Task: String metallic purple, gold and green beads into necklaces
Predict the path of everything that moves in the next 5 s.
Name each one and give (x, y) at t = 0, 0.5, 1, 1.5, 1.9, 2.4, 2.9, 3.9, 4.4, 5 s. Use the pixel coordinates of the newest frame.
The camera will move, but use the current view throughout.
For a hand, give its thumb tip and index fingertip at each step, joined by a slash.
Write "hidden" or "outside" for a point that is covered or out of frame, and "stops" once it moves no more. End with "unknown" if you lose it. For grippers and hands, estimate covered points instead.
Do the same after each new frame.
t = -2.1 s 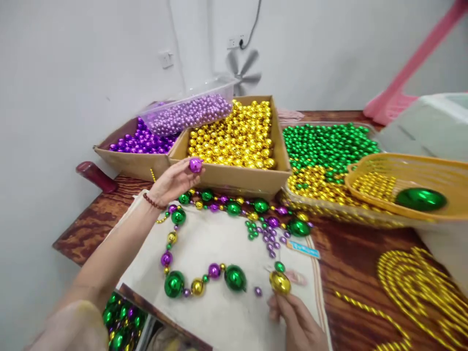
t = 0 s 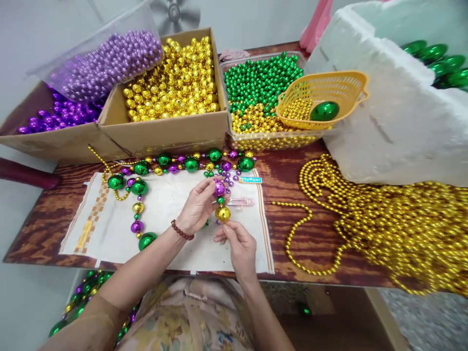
large metallic purple bead: (219, 188) (231, 195) (246, 215) (246, 215) (244, 212) (247, 205) (233, 192) (236, 181) (243, 196) (242, 199)
large metallic gold bead: (223, 214) (231, 220) (246, 232) (247, 231) (247, 229) (250, 226) (242, 218) (229, 202) (225, 206) (221, 208)
small metallic green bead: (221, 201) (231, 208) (240, 216) (248, 224) (247, 222) (251, 217) (238, 204) (232, 190) hidden hidden
long thin beading needle: hidden hidden hidden hidden hidden hidden (229, 178) (257, 183) (271, 185) (286, 186)
purple, gold and green bead strand: (148, 241) (148, 241) (148, 241) (148, 241) (148, 241) (148, 241) (148, 241) (148, 241) (141, 227) (139, 227)
left hand: (218, 180)/(221, 179) (230, 188)/(237, 186) (253, 140)/(261, 136) (254, 132)/(260, 131) (255, 133)/(259, 133) (270, 121)/(273, 123) (228, 161)/(233, 159) (245, 166)/(247, 171) (264, 190)/(263, 196) (263, 196)/(261, 202)
right hand: (226, 226)/(220, 228) (233, 227)/(232, 230) (248, 235)/(244, 241) (253, 234)/(246, 241) (252, 234)/(246, 241) (255, 232)/(248, 240) (248, 226)/(245, 235) (243, 204)/(242, 206) (283, 179)/(281, 185) (282, 185)/(283, 185)

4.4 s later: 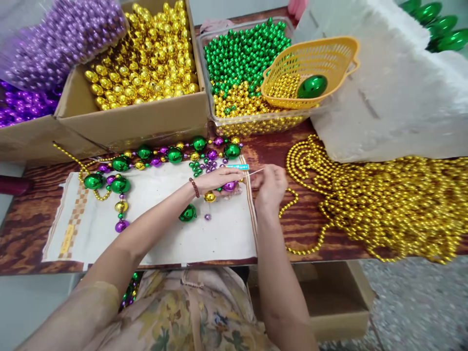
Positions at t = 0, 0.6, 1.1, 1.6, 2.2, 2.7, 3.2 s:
large metallic purple bead: (229, 185) (227, 188) (222, 199) (226, 205) (220, 209) stops
large metallic gold bead: (210, 197) (206, 200) (202, 208) (213, 217) (199, 225) stops
long thin beading needle: (256, 172) (271, 172) (327, 146) (308, 155) (250, 160) (231, 157) (247, 152)
purple, gold and green bead strand: (123, 227) (119, 230) (110, 241) (125, 247) (130, 244) (149, 235) (149, 236)
left hand: (248, 177)/(248, 184) (248, 184)/(246, 190) (242, 194)/(238, 200) (234, 201)/(239, 199) (196, 199)/(201, 191) (94, 195)/(97, 191) (69, 211)/(71, 207)
right hand: (268, 164)/(266, 170) (266, 171)/(268, 171) (293, 175)/(289, 180) (279, 191)/(276, 192) (232, 198)/(237, 195) (218, 192)/(222, 191) (231, 187)/(235, 185)

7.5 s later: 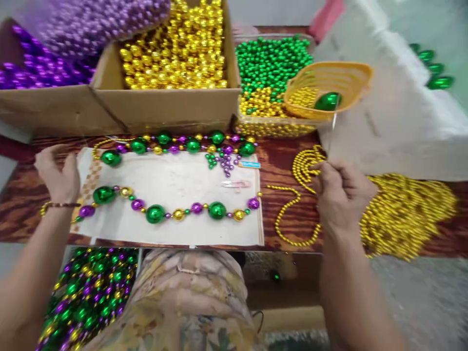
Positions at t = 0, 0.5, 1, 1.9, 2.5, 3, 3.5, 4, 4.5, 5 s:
large metallic purple bead: (253, 204) hidden hidden (258, 229) hidden hidden (269, 183) (236, 191) stops
large metallic gold bead: (238, 214) (238, 214) (238, 214) (238, 214) hidden hidden (270, 197) (258, 197) stops
small metallic green bead: (247, 211) (247, 211) (247, 211) (247, 211) hidden hidden hidden (247, 192) stops
small metallic gold bead: (259, 195) (271, 212) (265, 210) (269, 228) hidden hidden hidden hidden (227, 193) (227, 193)
long thin beading needle: (332, 132) outside outside outside hidden hidden hidden (181, 110) (204, 201) (197, 196)
purple, gold and green bead strand: (155, 214) (160, 219) (146, 228) (171, 256) (153, 225) (193, 224) (169, 237) (198, 227) stops
right hand: (328, 170)/(317, 174) outside unknown

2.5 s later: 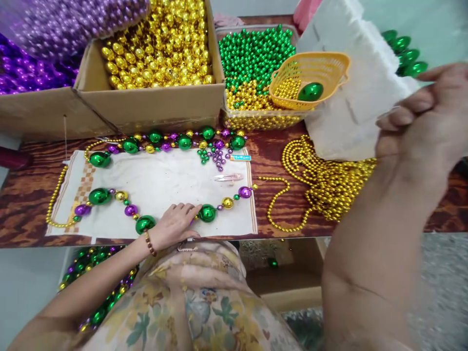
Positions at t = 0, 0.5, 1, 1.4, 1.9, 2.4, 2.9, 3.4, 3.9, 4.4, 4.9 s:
large metallic purple bead: hidden hidden (250, 173) (223, 184) stops
long thin beading needle: hidden hidden hidden (156, 109) (193, 196) (186, 192) (179, 189) (184, 182) (191, 179) hidden hidden
purple, gold and green bead strand: (146, 224) (186, 220) (160, 234) (189, 221) stops
left hand: (198, 233)/(201, 208) (235, 216)/(236, 202) (210, 204)/(211, 195) (171, 179)/(174, 177) (215, 90)/(219, 84) (217, 130)/(215, 125) (133, 154)/(126, 139) (135, 155)/(129, 141) (146, 143)/(142, 134) (156, 166)/(156, 163) (133, 237)/(138, 218)

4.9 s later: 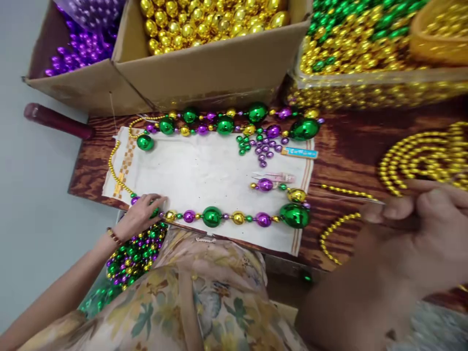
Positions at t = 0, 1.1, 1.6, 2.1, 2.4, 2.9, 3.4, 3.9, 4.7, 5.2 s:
long thin beading needle: hidden (271, 148) (230, 164) (232, 175) (231, 176) (232, 175) (235, 174) (240, 183) (230, 168) (224, 158)
large metallic green bead: (146, 142) (163, 138) (207, 145) (214, 133) (215, 133) (217, 133) (224, 136) (238, 164) (305, 159) (235, 175)
left hand: (161, 216)/(167, 199) (166, 150)/(172, 139) (200, 134)/(208, 133) (206, 119)/(217, 127) (206, 119)/(220, 126) (208, 117)/(219, 126) (219, 127)/(228, 125) (233, 162)/(235, 148) (268, 148)/(267, 146) (207, 125)/(211, 125)
right hand: (415, 193)/(416, 189) (277, 181)/(271, 180) (242, 194)/(233, 188) (244, 202)/(236, 197) (242, 200)/(234, 195) (241, 199)/(234, 194) (240, 192)/(233, 188) (244, 188)/(236, 186) (295, 183)/(288, 189) (244, 193)/(240, 197)

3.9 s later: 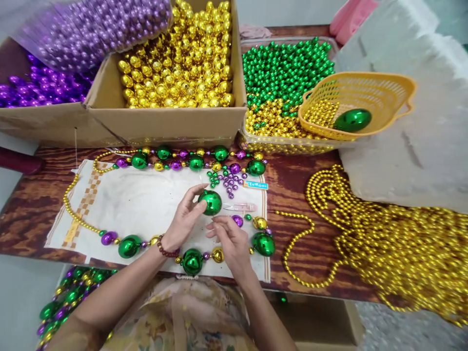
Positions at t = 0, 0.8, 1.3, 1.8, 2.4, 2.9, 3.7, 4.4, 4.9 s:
long thin beading needle: (213, 218) (204, 204) (198, 196) (194, 195) (195, 193) (192, 187) (206, 163) (198, 79) (228, 131)
large metallic green bead: (210, 203) (259, 199) (208, 213) (204, 213) (202, 208) (202, 204) (210, 209) (227, 207) (218, 210)
small light purple bead: hidden hidden (182, 172) (182, 174) (185, 178) (200, 199) (213, 200) (227, 201) (209, 209)
left hand: (206, 202)/(207, 187) (232, 187)/(232, 185) (181, 169)/(185, 168) (180, 171)/(182, 170) (186, 178)/(184, 166) (195, 188)/(200, 187) (204, 202)/(211, 192) (234, 214)/(237, 197) (220, 217)/(215, 206)
right hand: (217, 223)/(210, 221) (255, 217)/(252, 222) (217, 229)/(214, 233) (214, 229)/(212, 234) (211, 223)/(208, 227) (214, 213)/(209, 212) (210, 191)/(209, 193) (214, 155)/(217, 165) (229, 181)/(227, 184)

